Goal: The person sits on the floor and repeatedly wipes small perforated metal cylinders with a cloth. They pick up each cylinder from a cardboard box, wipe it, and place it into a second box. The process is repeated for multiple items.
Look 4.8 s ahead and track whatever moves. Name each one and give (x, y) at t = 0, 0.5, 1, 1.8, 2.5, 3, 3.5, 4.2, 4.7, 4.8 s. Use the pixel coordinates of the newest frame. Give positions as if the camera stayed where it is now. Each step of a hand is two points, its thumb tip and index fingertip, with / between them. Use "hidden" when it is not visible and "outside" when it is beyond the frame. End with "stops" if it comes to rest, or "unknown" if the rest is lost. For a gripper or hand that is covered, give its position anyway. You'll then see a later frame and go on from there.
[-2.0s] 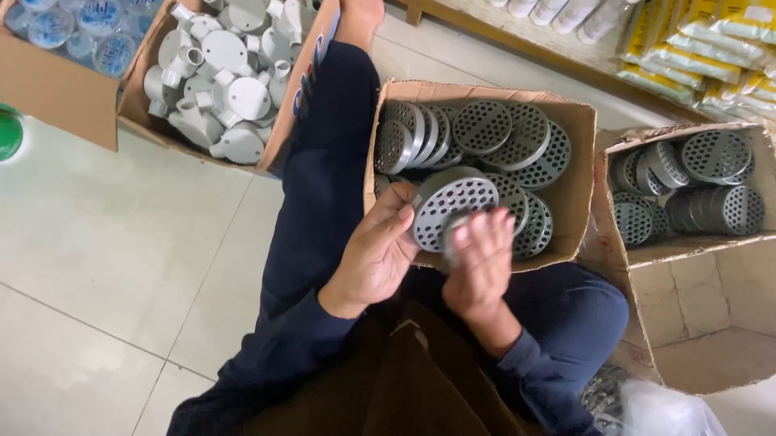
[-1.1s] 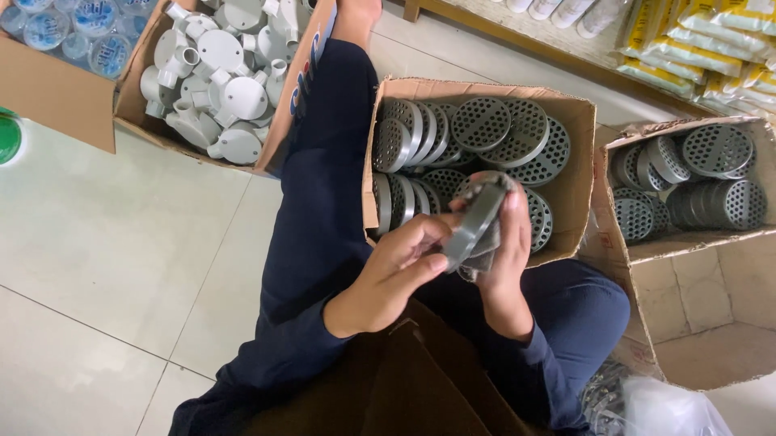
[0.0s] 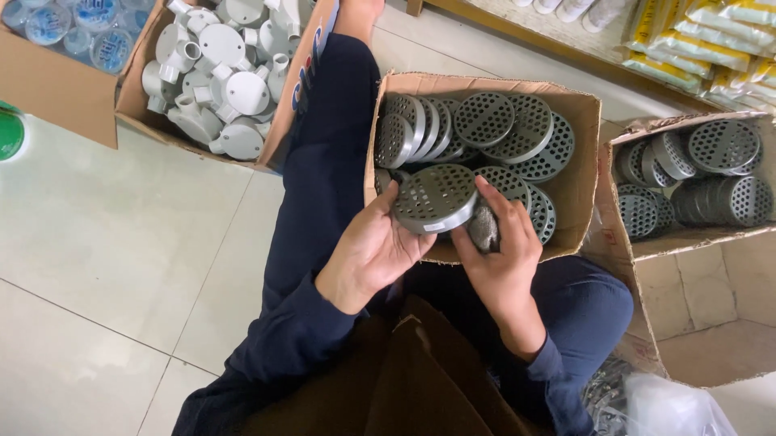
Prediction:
gray wiping cloth: (484, 225) (474, 222) (427, 217) (421, 232) (443, 212) (477, 230) (463, 199) (446, 215) (430, 273) (459, 280)
gray perforated round strainer: (434, 199) (437, 244) (414, 211) (426, 208) (425, 216) (425, 212) (432, 220) (419, 220) (405, 192) (405, 173)
left hand: (397, 181)/(424, 187) (447, 213)/(462, 190) (386, 176)/(423, 164) (402, 183)/(438, 156) (415, 201)/(433, 172) (419, 210)/(431, 175) (438, 231)/(443, 200) (410, 214)/(411, 215) (371, 192)/(388, 186) (381, 179)/(391, 172)
right hand: (456, 219)/(482, 184) (454, 212)/(467, 203) (421, 241)/(422, 213) (421, 257)/(402, 232) (449, 226)/(445, 207) (503, 218)/(474, 192) (462, 212)/(468, 185) (442, 210)/(456, 205) (427, 246)/(412, 254) (461, 263)/(442, 261)

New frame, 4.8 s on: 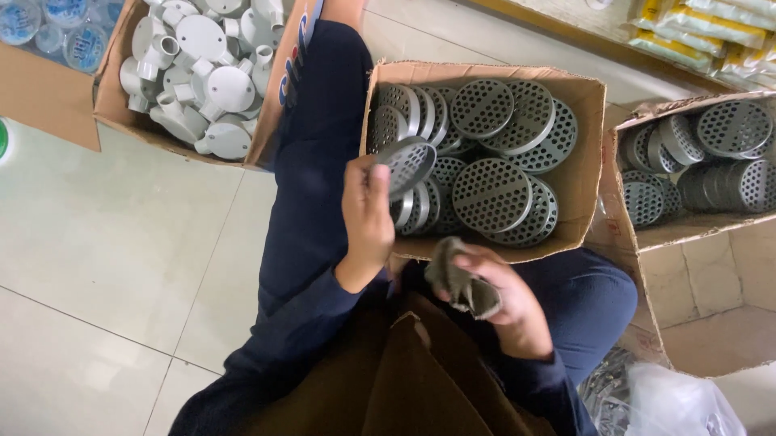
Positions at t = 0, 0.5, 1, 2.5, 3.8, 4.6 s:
gray wiping cloth: (461, 279) (656, 227) (700, 178) (422, 200) (398, 233) (494, 197)
gray perforated round strainer: (403, 167) (429, 170) stops
gray perforated round strainer: (734, 128) (734, 128) (734, 128) (421, 210) (430, 191) (435, 221)
left hand: (377, 177)/(388, 169) (457, 240)/(460, 231) (456, 238)/(452, 235) (390, 205)/(397, 214) (379, 192)/(391, 200) (383, 201)/(400, 205)
right hand: (463, 260)/(443, 258) (697, 188)/(678, 195) (743, 148)/(730, 151) (395, 235)/(415, 172) (389, 273)/(388, 234) (511, 201)/(503, 166)

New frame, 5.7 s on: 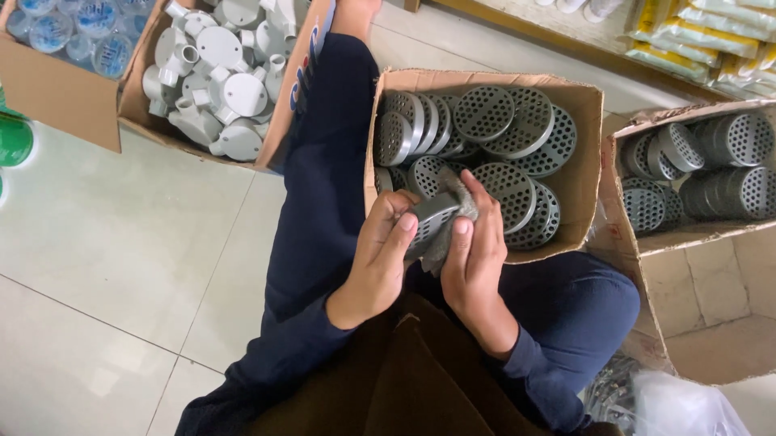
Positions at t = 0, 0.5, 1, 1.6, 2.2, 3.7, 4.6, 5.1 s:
gray wiping cloth: (451, 218) (432, 243) (467, 238) (495, 205) (446, 214) (506, 229) (455, 225) (651, 228)
gray perforated round strainer: (428, 225) (424, 197) (434, 197) (444, 209) (431, 202) (439, 204) (437, 205) (461, 155)
left hand: (411, 214)/(416, 226) (395, 210)/(406, 215) (445, 232)/(438, 232) (415, 189)/(447, 186) (406, 197)/(430, 160) (434, 224)/(448, 182) (442, 205)/(444, 188) (467, 179)/(465, 141)
right hand: (467, 220)/(464, 178) (449, 205)/(447, 191) (471, 203)/(459, 183) (460, 211)/(495, 191) (451, 238)/(442, 212) (522, 236)/(517, 202) (459, 214)/(468, 209) (681, 187)/(659, 189)

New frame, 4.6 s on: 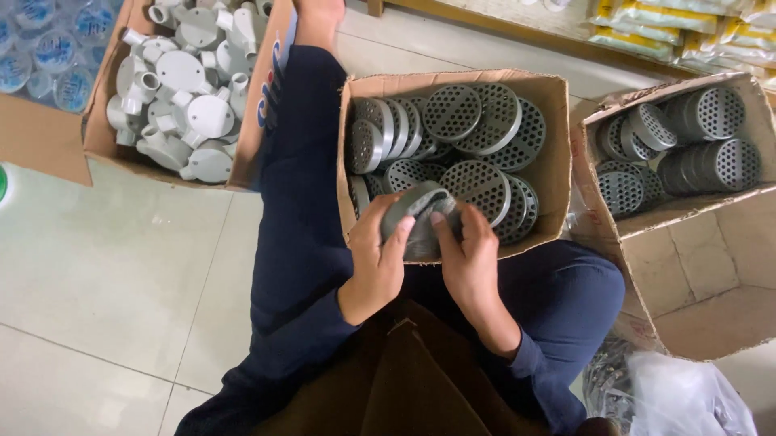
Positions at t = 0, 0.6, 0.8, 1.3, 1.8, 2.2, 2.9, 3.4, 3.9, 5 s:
gray wiping cloth: (432, 228) (627, 212) (651, 166) (656, 159) (479, 241) (433, 213) (439, 232) (428, 215) (435, 227) (411, 206)
gray perforated round strainer: (412, 208) (436, 155) stops
gray perforated round strainer: (652, 126) (652, 126) (652, 126) (657, 113) (428, 204) (413, 224) (408, 214) (416, 225) (420, 234) (443, 227)
left hand: (411, 210)/(413, 192) (441, 180)/(436, 141) (434, 217)/(431, 189) (434, 219)/(435, 200) (410, 193)/(412, 192) (398, 203)/(407, 200) (363, 194)/(383, 195) (402, 235)/(417, 240) (419, 258)/(428, 277) (445, 281)/(437, 262)
right hand: (434, 216)/(443, 210) (652, 169)/(632, 173) (665, 137)/(665, 142) (663, 132)/(676, 135) (471, 208)/(474, 194) (422, 224)/(437, 182) (439, 251)/(425, 229) (411, 263)/(402, 211) (426, 283)/(405, 233) (472, 213)/(439, 186)

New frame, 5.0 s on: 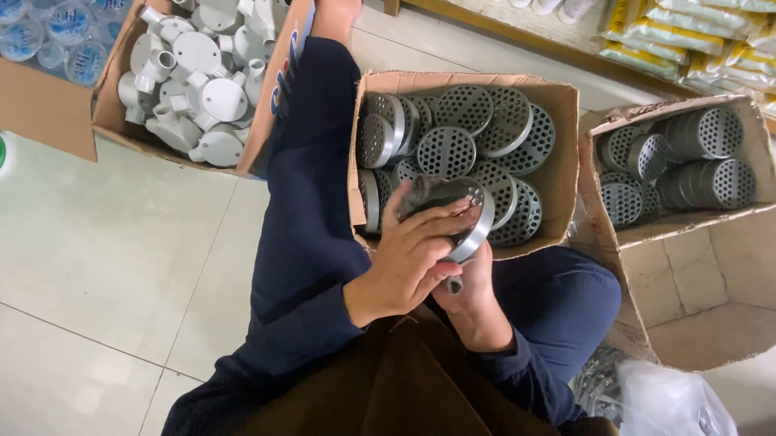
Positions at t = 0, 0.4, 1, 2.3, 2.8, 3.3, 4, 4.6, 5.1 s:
gray wiping cloth: (427, 200) (456, 258) (426, 278) (417, 242) (440, 226) (448, 207) (483, 226) (460, 214) (445, 223)
gray perforated round strainer: (458, 222) (459, 201) (421, 226) (429, 216) (425, 224) (424, 220) (425, 218) (430, 223) (418, 221)
left hand: (466, 271)/(457, 253) (430, 226)/(426, 230) (387, 200)/(448, 178) (405, 180)/(449, 169) (402, 191)/(442, 173) (407, 200)/(427, 178) (419, 206)/(435, 178) (426, 238)/(435, 197) (420, 222)/(418, 201)
right hand: (488, 209)/(455, 182) (518, 202)/(448, 197) (419, 231)/(418, 228) (421, 267)/(404, 244) (436, 257)/(423, 228) (450, 235)/(433, 209) (496, 231)/(498, 193) (450, 209)/(458, 185) (436, 215)/(450, 203)

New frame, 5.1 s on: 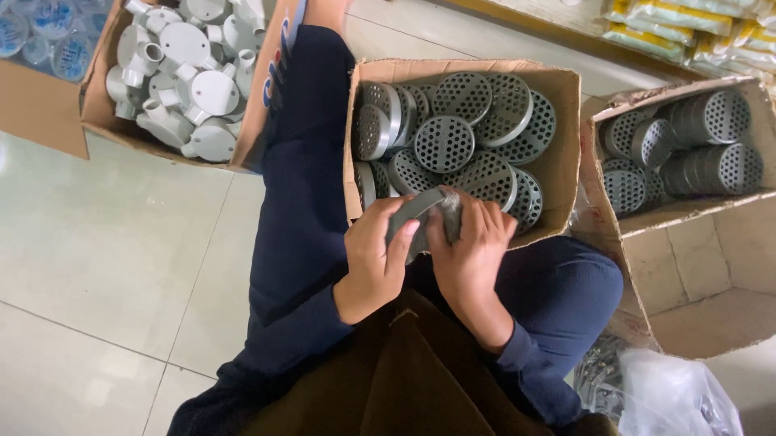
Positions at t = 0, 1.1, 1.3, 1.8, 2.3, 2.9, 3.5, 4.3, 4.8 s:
gray wiping cloth: (444, 218) (499, 213) (483, 191) (615, 186) (623, 195) (538, 273) (424, 212) (471, 220) (451, 216)
gray perforated round strainer: (417, 216) (446, 97) stops
gray perforated round strainer: (623, 190) (623, 190) (623, 190) (623, 190) (623, 190) (479, 229) (437, 214) (433, 216) (441, 230)
left hand: (417, 219)/(415, 197) (473, 194)/(467, 197) (488, 221)/(472, 201) (457, 172)/(456, 171) (424, 167)/(430, 172) (461, 216)/(467, 190) (393, 188)/(425, 200) (383, 202)/(401, 204) (413, 229)/(430, 226)
right hand: (435, 210)/(448, 198) (507, 211)/(506, 190) (490, 208)/(500, 189) (608, 183)/(611, 172) (623, 201)/(640, 192) (537, 272)/(548, 232) (399, 270)/(407, 218) (477, 239)/(467, 216) (448, 248)/(455, 186)

